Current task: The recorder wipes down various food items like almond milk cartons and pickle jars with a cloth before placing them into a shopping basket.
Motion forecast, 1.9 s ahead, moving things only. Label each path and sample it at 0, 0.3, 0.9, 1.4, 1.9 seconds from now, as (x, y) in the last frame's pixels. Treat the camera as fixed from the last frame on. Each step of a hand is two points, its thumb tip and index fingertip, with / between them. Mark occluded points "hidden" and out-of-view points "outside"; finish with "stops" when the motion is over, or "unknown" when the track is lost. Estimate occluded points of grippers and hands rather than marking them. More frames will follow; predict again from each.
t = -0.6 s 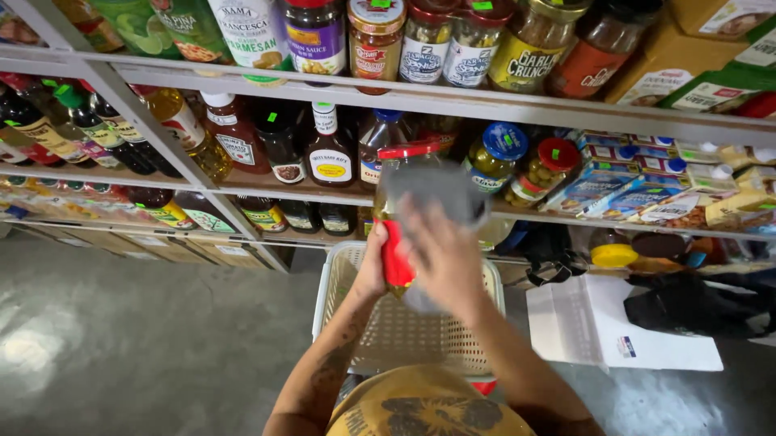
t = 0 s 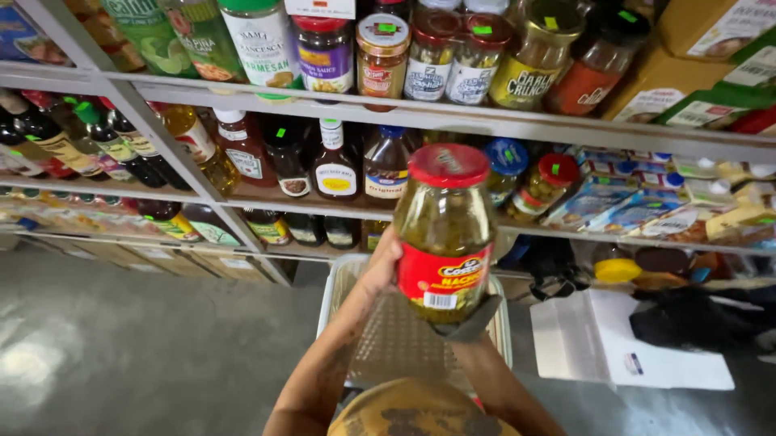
large glass jar of jalapeños with red lid and label: (445, 236) (451, 216) (426, 231) (407, 217) (425, 249)
gray cleaning cloth: (475, 321) (489, 298) (480, 199) (482, 213) (395, 155)
left hand: (402, 241)/(410, 209) (427, 257)/(415, 200) (360, 232)/(403, 229) (352, 223)/(392, 221) (374, 231)/(403, 218)
right hand: (470, 254)/(442, 238) (485, 234)/(466, 225) (474, 238)/(462, 205) (472, 260)/(468, 245) (403, 235)/(384, 205)

